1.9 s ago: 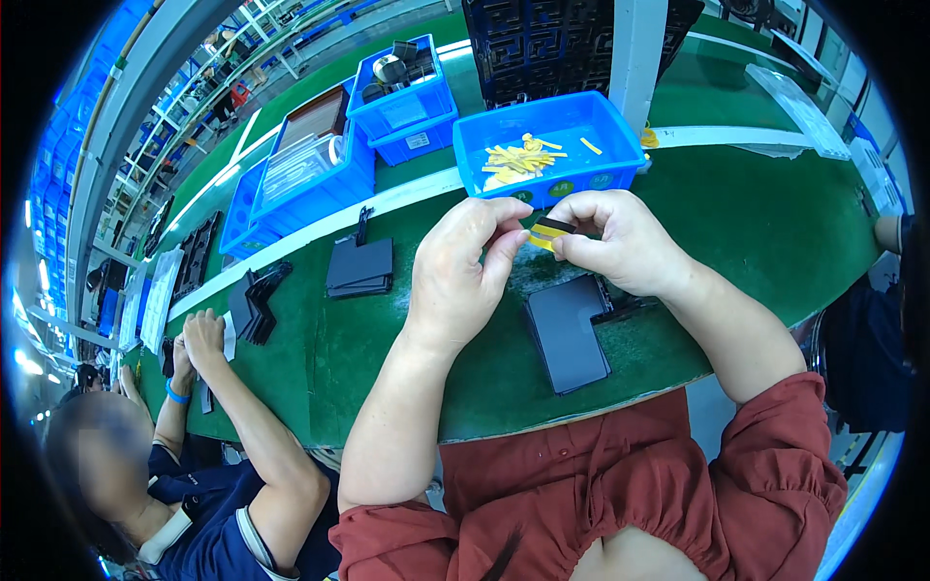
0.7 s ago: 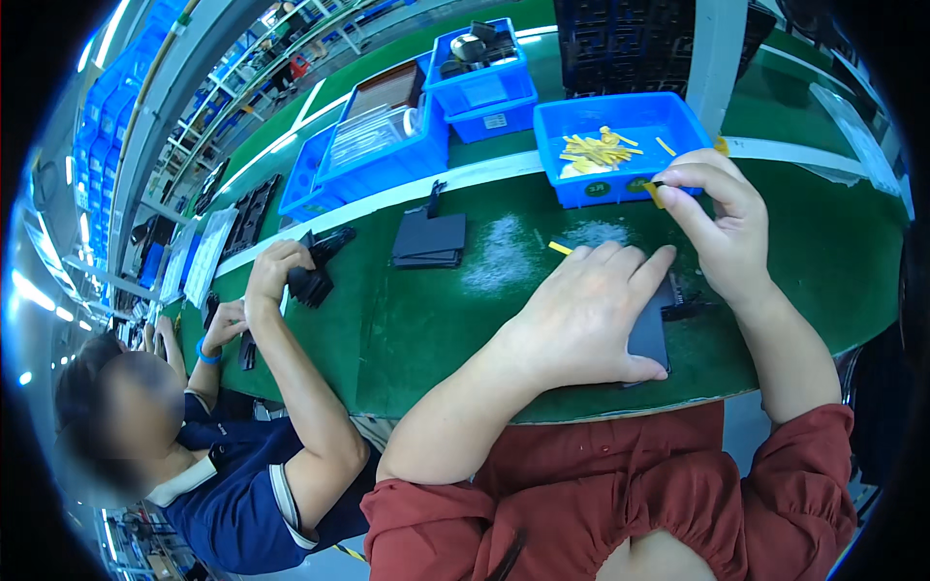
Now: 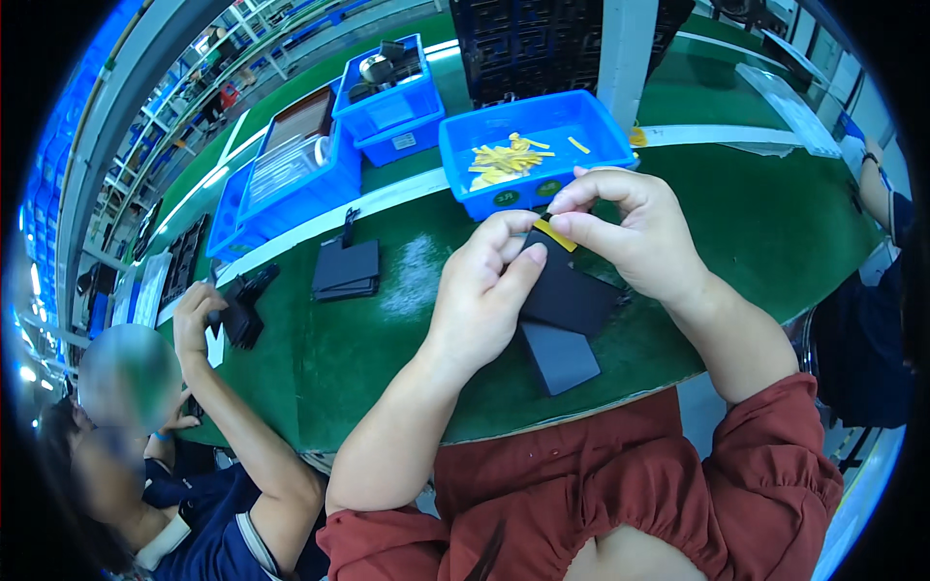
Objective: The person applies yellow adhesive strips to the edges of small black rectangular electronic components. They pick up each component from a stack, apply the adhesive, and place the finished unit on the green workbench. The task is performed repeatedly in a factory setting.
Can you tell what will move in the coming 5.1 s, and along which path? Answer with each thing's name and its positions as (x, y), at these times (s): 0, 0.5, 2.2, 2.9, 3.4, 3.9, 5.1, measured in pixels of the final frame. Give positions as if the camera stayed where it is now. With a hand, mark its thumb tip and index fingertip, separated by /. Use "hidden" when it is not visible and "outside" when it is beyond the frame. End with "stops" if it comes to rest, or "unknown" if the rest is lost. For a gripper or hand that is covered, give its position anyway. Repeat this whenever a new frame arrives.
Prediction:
black L-shaped component: (567, 295) (568, 293) (566, 275) (553, 265) (549, 251) (493, 226) (347, 262)
yellow-backed black adhesive strip: (554, 234) (561, 234) (551, 223) (552, 226) (530, 211) hidden hidden
left hand: (538, 248)/(541, 226) (541, 256)/(542, 226) (537, 249)/(529, 221) (537, 248)/(525, 200) (524, 241)/(513, 206) (446, 211)/(434, 183) (473, 255)/(463, 248)
right hand: (562, 223)/(559, 212) (563, 224)/(558, 211) (570, 214)/(575, 197) (559, 251)/(565, 244) (563, 217)/(565, 205) (557, 243)/(567, 238) (622, 113)/(623, 120)

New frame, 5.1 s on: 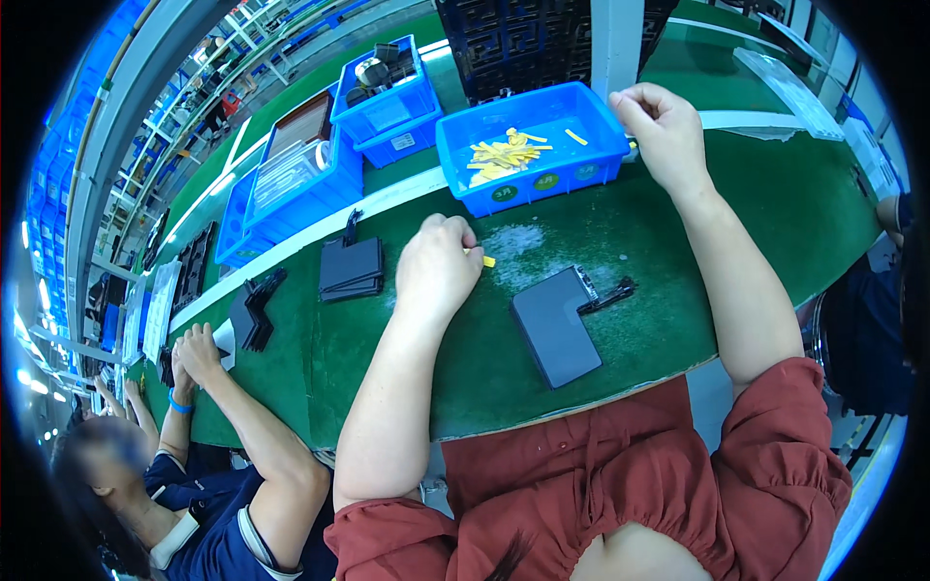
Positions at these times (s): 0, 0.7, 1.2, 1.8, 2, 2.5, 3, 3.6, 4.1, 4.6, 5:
yellow-backed black adhesive strip: hidden hidden (526, 215) (510, 227) (511, 231) (515, 236) (515, 237) (524, 240) (537, 219) (544, 210) (547, 185)
yellow-backed black adhesive strip: hidden hidden (526, 196) (511, 207) (511, 212) (518, 219) (518, 221) (528, 226) (539, 199) (544, 192) (552, 168)
yellow and black striped adhesive sheet: hidden hidden (554, 199) (562, 185) (564, 173) (623, 136) stops
left hand: (472, 251)/(462, 245) (481, 233)/(472, 229) (527, 229)/(510, 200) (504, 227)/(490, 207) (507, 232)/(489, 206) (509, 239)/(494, 210) (511, 241)/(498, 211) (524, 247)/(507, 205) (503, 234)/(495, 218) (486, 260)/(465, 239) (588, 341)/(572, 241)
right hand: (613, 102)/(615, 110) (623, 120)/(639, 130) (545, 199)/(536, 198) (551, 179)/(547, 177) (557, 167)/(550, 161) (608, 128)/(612, 118) (605, 139)/(619, 135) (532, 244)/(529, 224) (536, 203)/(536, 201) (542, 199)/(543, 190) (557, 181)/(552, 165)

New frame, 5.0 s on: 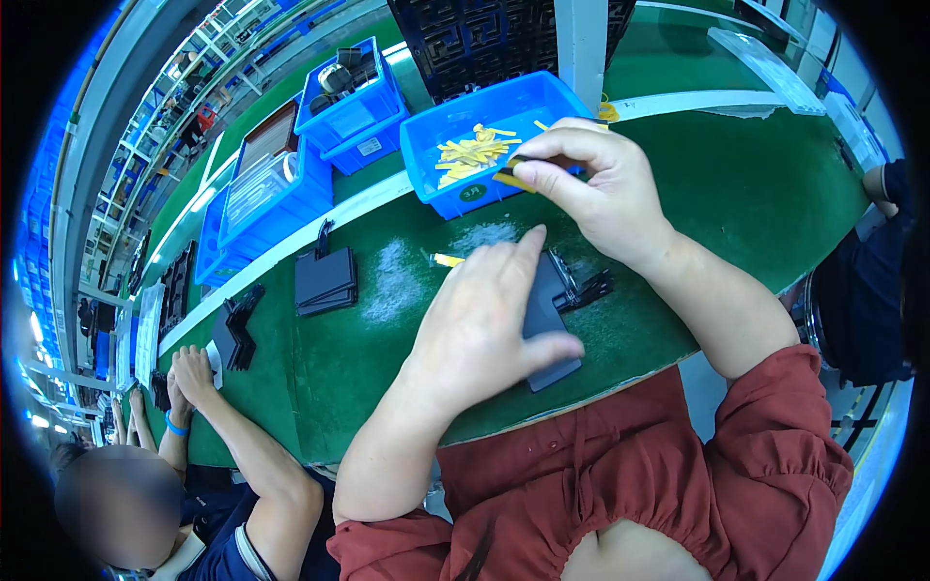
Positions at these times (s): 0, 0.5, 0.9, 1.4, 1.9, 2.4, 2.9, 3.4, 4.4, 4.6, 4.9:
black L-shaped component: (545, 312) (528, 282) (530, 282) (539, 256) (526, 257) (529, 264) (529, 247) (535, 248) (338, 265) (324, 273) (324, 273)
yellow-backed black adhesive strip: (513, 180) (512, 223) (511, 223) (513, 203) (505, 201) (511, 228) (503, 194) (503, 195) hidden hidden hidden
yellow-backed black adhesive strip: (517, 163) (514, 198) (512, 202) (525, 184) (499, 188) (516, 210) (512, 178) (532, 178) (522, 205) (523, 201) (507, 231)
left hand: (568, 340)/(544, 237) (505, 243)/(504, 211) (513, 241)/(510, 216) (504, 236)/(498, 206) (504, 229)/(497, 200) (510, 242)/(490, 183) (496, 224)/(488, 187) (495, 227)/(484, 193) (291, 236)/(273, 227) (411, 217)/(391, 194) (485, 241)/(483, 213)
right hand: (523, 176)/(518, 159) (519, 206)/(511, 191) (519, 210)/(510, 193) (544, 206)/(537, 184) (547, 204)/(543, 203) (538, 228)/(533, 220) (550, 186)/(546, 172) (541, 191)/(537, 177) (522, 222)/(525, 212) (524, 220)/(525, 219) (524, 245)/(522, 238)

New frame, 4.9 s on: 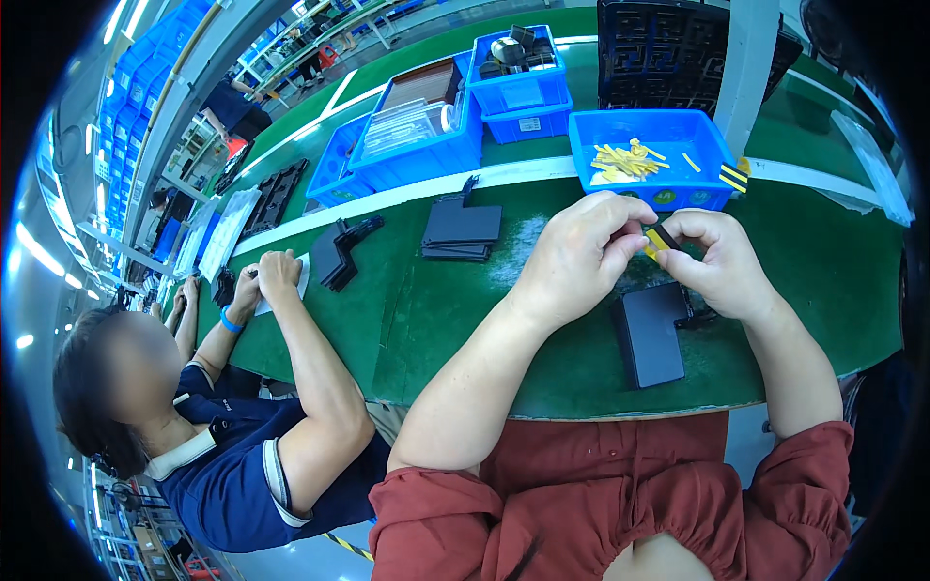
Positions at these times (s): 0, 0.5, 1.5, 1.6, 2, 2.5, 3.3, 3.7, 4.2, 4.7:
black L-shaped component: (651, 334) (651, 334) (683, 312) (678, 290) (673, 292) (674, 293) (674, 282) (674, 277) (662, 268) (679, 260)
yellow-backed black adhesive strip: (658, 240) (680, 203) (688, 223) (677, 231) (673, 239) (671, 236) (656, 225) (653, 224) (640, 211) (653, 219)
left hand: (640, 241)/(646, 217) (615, 241)/(615, 218) (675, 270)/(676, 247) (659, 247)/(659, 232) (652, 253)/(654, 232) (651, 253)/(653, 231) (649, 244)/(644, 223) (646, 242)/(639, 220) (632, 238)/(629, 203) (641, 240)/(636, 200)
right hand: (667, 257)/(665, 251) (689, 208)/(687, 200) (700, 216)/(698, 205) (687, 224)/(686, 213) (680, 225)/(677, 220) (680, 227)/(678, 220) (679, 236)/(684, 226) (674, 231)/(685, 221) (660, 248)/(673, 240) (684, 230)/(694, 220)

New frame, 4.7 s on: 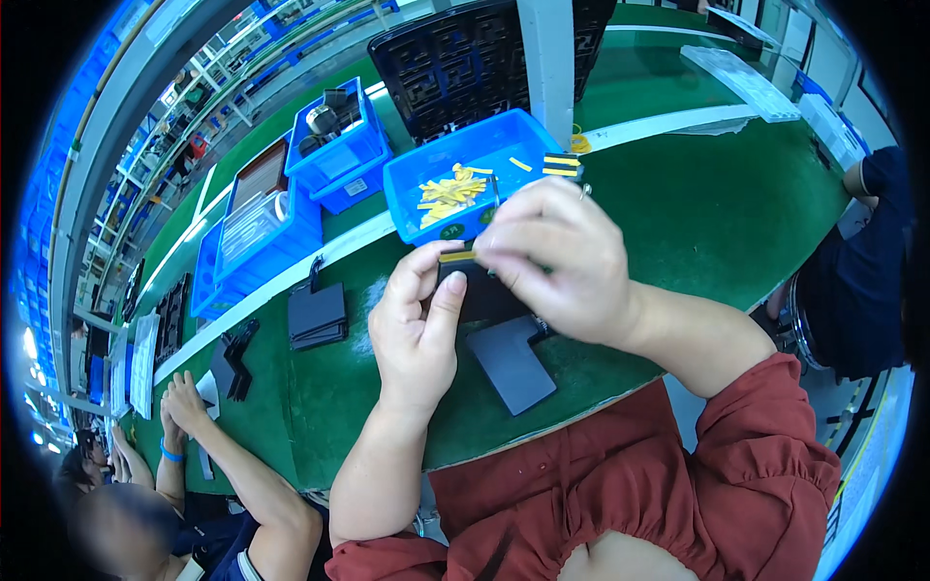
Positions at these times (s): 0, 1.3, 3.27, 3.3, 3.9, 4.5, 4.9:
black L-shaped component: (485, 293) hidden (317, 308) stops
black L-shaped component: (510, 360) (510, 360) (527, 351) (533, 350) (517, 325) (511, 305) (508, 304)
yellow and black striped adhesive sheet: (561, 167) (561, 167) (478, 214) (479, 216) (477, 236) (486, 252) (482, 251)
left hand: (459, 279)/(442, 242) (332, 255)/(313, 237) (530, 397)/(513, 293) (531, 399)/(514, 292) (456, 297)/(454, 266) (469, 284)/(469, 252) (472, 283)/(473, 251)
right hand: (490, 257)/(492, 246) (487, 264)/(478, 262) (478, 220)/(470, 207) (477, 222)/(470, 208) (471, 239)/(471, 226) (487, 250)/(479, 235) (484, 251)/(481, 235)

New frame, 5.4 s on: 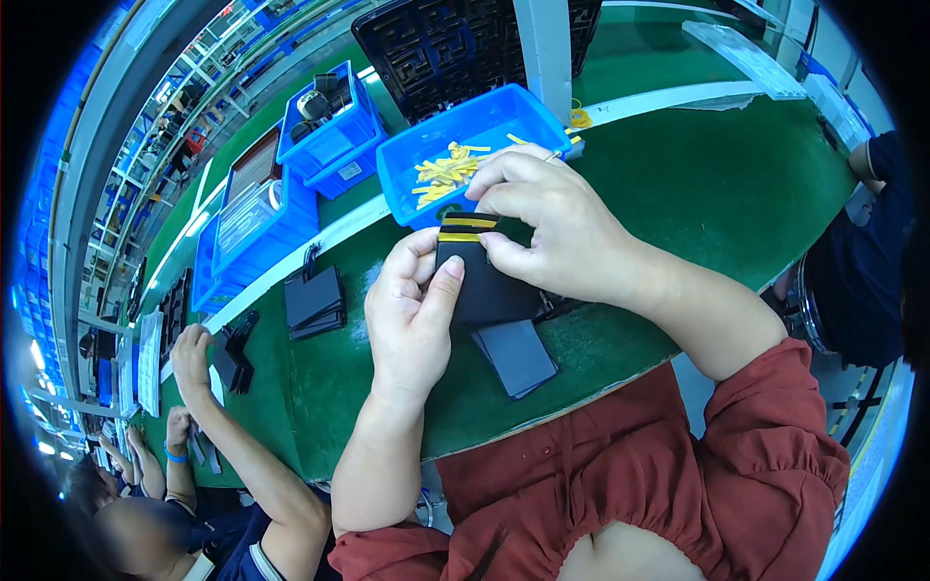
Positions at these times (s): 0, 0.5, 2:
black L-shaped component: (490, 286) (467, 289) (474, 274)
yellow and black striped adhesive sheet: (466, 227) (436, 231) (476, 245)
left hand: (456, 259)/(449, 229) (446, 255)/(443, 224) (442, 253)/(421, 220)
right hand: (490, 235)/(489, 215) (483, 259)/(480, 249) (490, 249)/(495, 237)

